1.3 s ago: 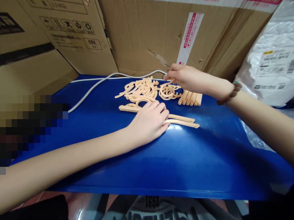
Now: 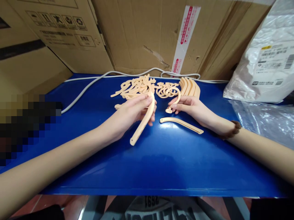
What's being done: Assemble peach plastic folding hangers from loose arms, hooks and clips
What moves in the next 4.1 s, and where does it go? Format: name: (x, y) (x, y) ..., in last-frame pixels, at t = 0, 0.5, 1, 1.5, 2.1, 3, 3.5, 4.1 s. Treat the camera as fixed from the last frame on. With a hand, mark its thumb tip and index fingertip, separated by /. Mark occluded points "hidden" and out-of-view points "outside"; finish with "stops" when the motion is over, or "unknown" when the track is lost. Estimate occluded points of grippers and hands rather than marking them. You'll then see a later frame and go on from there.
left hand: (154, 98)/(157, 107) (159, 115)/(156, 113) (162, 121)/(153, 124) (161, 120)/(155, 120) (163, 121)/(159, 119) (164, 121)/(157, 121) (160, 118)/(156, 121) (160, 117)/(160, 120)
right hand: (170, 106)/(168, 105) (172, 106)/(172, 101) (172, 105)/(176, 102) (174, 105)/(173, 92) (173, 109)/(168, 93) (171, 111)/(165, 95) (174, 108)/(170, 93) (173, 107)/(169, 95)

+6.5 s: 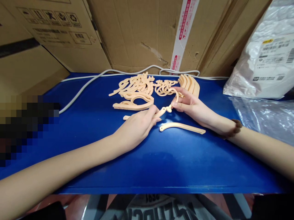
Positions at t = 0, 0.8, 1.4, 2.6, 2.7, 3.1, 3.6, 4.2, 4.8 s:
peach plastic hanger hook: (176, 97) (175, 99) (175, 100) (176, 100) (177, 98) (178, 100) (174, 103) (173, 104) (178, 106)
peach plastic hanger arm: (147, 120) (147, 120) (148, 121) (146, 120) (146, 120) (148, 123) (143, 126) (145, 123) (149, 122)
left hand: (158, 117)/(157, 119) (159, 120)/(157, 122) (161, 120)/(159, 123) (158, 120)/(156, 123) (158, 120)/(157, 123) (159, 122)/(157, 125) (163, 122)/(161, 122) (162, 122)/(161, 123) (166, 125)/(160, 125)
right hand: (172, 106)/(170, 89) (171, 106)/(168, 91) (170, 108)/(165, 92) (170, 108)/(165, 93) (171, 107)/(165, 92) (173, 109)/(165, 94) (166, 114)/(162, 97) (169, 112)/(161, 97) (175, 107)/(164, 100)

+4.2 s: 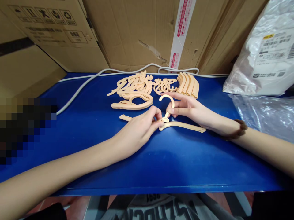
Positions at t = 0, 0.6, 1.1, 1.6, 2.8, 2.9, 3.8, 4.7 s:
peach plastic hanger hook: (172, 103) (177, 105) (174, 100) (176, 97) (174, 99) (174, 99) (176, 97) (176, 97)
right hand: (168, 111)/(160, 96) (175, 106)/(163, 98) (172, 99)/(175, 107) (169, 104)/(170, 108) (170, 104)/(166, 95) (170, 105)/(165, 96) (170, 105)/(168, 91) (170, 103)/(170, 94)

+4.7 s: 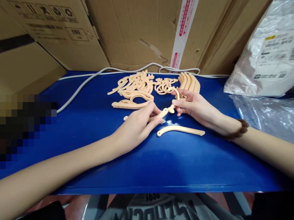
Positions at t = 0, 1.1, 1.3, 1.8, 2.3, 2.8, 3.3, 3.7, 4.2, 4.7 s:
peach plastic hanger hook: (177, 97) (177, 98) (178, 100) (177, 102) (172, 98) stops
peach plastic hanger arm: (148, 120) (147, 122) (147, 122) (146, 121) (149, 125) (151, 128) (149, 129) stops
peach plastic hanger arm: (181, 129) (181, 129) (181, 129) (181, 129) (182, 129) (185, 124) (190, 119) (191, 118) (191, 121) (190, 123)
left hand: (164, 118)/(160, 117) (164, 121)/(160, 123) (163, 122)/(160, 124) (164, 123)/(162, 124) (173, 116)/(170, 120) (173, 113)/(172, 116) (172, 113)/(174, 115) (172, 114)/(173, 115) (171, 116)/(171, 118) (172, 114)/(174, 117)
right hand: (171, 102)/(171, 94) (169, 106)/(169, 95) (168, 107)/(166, 93) (167, 109)/(164, 95) (175, 130)/(173, 121) (182, 121)/(178, 124) (179, 124)/(182, 121) (178, 122)/(179, 118) (178, 125)/(177, 121) (179, 125)/(178, 122)

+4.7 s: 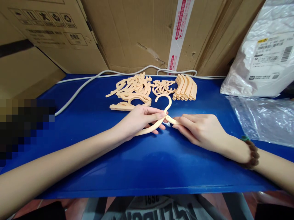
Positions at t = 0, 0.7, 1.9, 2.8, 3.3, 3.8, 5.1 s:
peach plastic hanger hook: (168, 101) (174, 102) (160, 106) (160, 106) (160, 106) (160, 106) (185, 94)
peach plastic hanger arm: (146, 130) (147, 128) (143, 134) (143, 134) (143, 134) (143, 134) (152, 118)
peach plastic hanger arm: (187, 124) (186, 124) (186, 123) (186, 123) (186, 123) (186, 123) (196, 108)
stack of folded peach hangers: (132, 103) (132, 103) (99, 117) (99, 97) (100, 97) hidden (98, 95)
left hand: (168, 115)/(170, 118) (169, 117)/(170, 122) (95, 122)/(98, 112) (101, 102)/(101, 91) (99, 105)/(103, 89) unknown
right hand: (176, 127)/(175, 123) (176, 128)/(177, 126) (176, 127)/(177, 124) (176, 127)/(177, 123) (176, 127)/(176, 123) (176, 127)/(176, 123) (186, 116)/(180, 112)

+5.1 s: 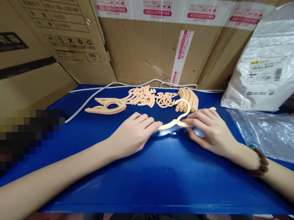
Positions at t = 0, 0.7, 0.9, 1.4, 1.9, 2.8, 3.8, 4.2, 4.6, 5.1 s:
peach plastic hanger hook: (187, 108) (169, 119) (170, 119) (169, 121) (165, 124) (173, 127) (173, 125) (174, 124) (180, 122) (180, 123)
peach plastic hanger arm: (155, 129) (159, 137) (159, 137) (159, 139) (160, 143) (170, 140) (171, 136) (178, 139) (181, 137) (181, 137)
peach plastic hanger arm: (198, 121) (189, 112) (188, 112) (177, 115) (169, 120) (177, 120) (175, 119) (177, 117) (183, 115) (184, 116)
left hand: (153, 129)/(160, 125) (153, 136)/(162, 135) (153, 138)/(162, 136) (156, 139)/(161, 138) (156, 142)/(163, 141) (158, 141)/(163, 137) (155, 136)/(162, 135) (146, 99)/(146, 97) (143, 100)/(138, 95) (138, 102)/(140, 96)
right hand: (188, 128)/(183, 124) (191, 122)/(184, 111) (191, 122)/(185, 110) (187, 125)/(183, 117) (182, 141)/(174, 129) (182, 134)/(183, 128) (183, 133)/(180, 129) (179, 143)/(173, 140) (181, 141)/(178, 139) (180, 142)/(177, 139)

